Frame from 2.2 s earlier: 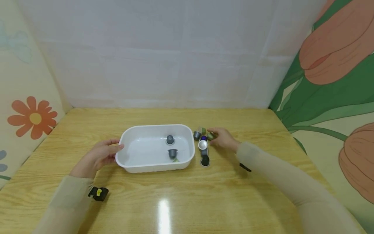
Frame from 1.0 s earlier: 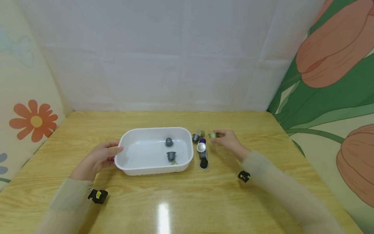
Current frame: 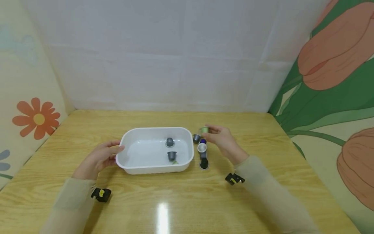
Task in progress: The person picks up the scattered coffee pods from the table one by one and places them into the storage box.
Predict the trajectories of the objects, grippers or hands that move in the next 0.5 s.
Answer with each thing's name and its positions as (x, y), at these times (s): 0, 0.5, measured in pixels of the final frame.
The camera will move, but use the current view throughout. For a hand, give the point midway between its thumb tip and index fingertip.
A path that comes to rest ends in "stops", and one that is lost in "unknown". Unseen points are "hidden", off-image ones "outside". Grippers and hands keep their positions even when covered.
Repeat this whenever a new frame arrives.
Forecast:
green coffee pod: (204, 130) (189, 129)
right hand: (197, 130) (181, 129)

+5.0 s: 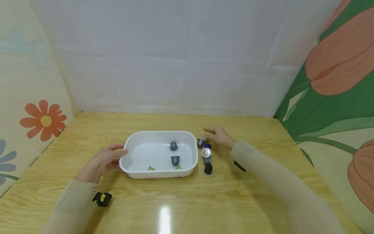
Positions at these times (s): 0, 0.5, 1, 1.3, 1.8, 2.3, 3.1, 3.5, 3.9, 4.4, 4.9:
green coffee pod: (206, 138) (207, 137) (207, 136) (209, 135) (213, 132) (213, 132) (203, 132) (194, 133) (186, 135) (176, 137) (170, 144)
right hand: (198, 132) (197, 135) (198, 135) (200, 133) (206, 130) (206, 130) (198, 129) (189, 130) (180, 132) (171, 135) (163, 141)

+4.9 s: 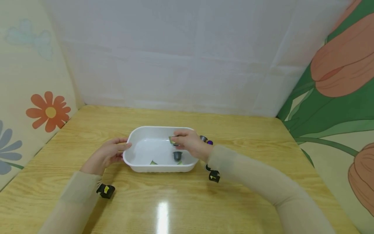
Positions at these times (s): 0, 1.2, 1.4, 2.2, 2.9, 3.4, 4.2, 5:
green coffee pod: (173, 140) (151, 159) stops
gray coffee pod: (203, 139) (203, 139) (203, 139) (203, 139) (203, 139) (203, 139) (203, 139) (208, 132)
right hand: (166, 137) (169, 139) (176, 138) (199, 129) (201, 131) (195, 136) (193, 141) (197, 133)

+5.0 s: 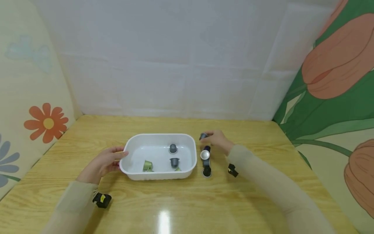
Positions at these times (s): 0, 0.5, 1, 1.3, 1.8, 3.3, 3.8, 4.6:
gray coffee pod: (203, 136) (207, 133) (206, 131) (201, 131) (190, 131) (165, 141) (163, 142) (157, 158)
right hand: (194, 138) (198, 134) (196, 133) (191, 133) (181, 132) (156, 141) (154, 142) (166, 134)

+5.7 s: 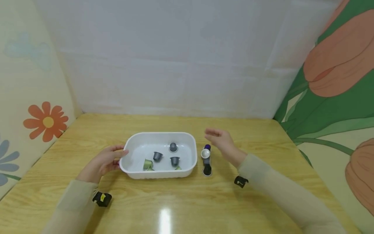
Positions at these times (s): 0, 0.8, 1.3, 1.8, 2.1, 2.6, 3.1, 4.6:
purple coffee pod: (207, 148) (207, 148) (207, 148) (207, 148) (207, 147) (209, 145) (212, 141) (199, 136)
right hand: (200, 133) (204, 138) (204, 142) (201, 145) (199, 147) (202, 144) (205, 140) (193, 135)

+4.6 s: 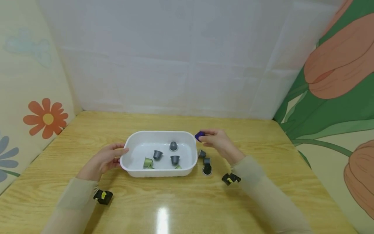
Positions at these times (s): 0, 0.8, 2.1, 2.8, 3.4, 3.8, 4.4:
purple coffee pod: (200, 136) (188, 141) (170, 154) stops
right hand: (194, 134) (182, 140) (180, 136) (203, 144) (204, 158) (203, 163) (198, 166)

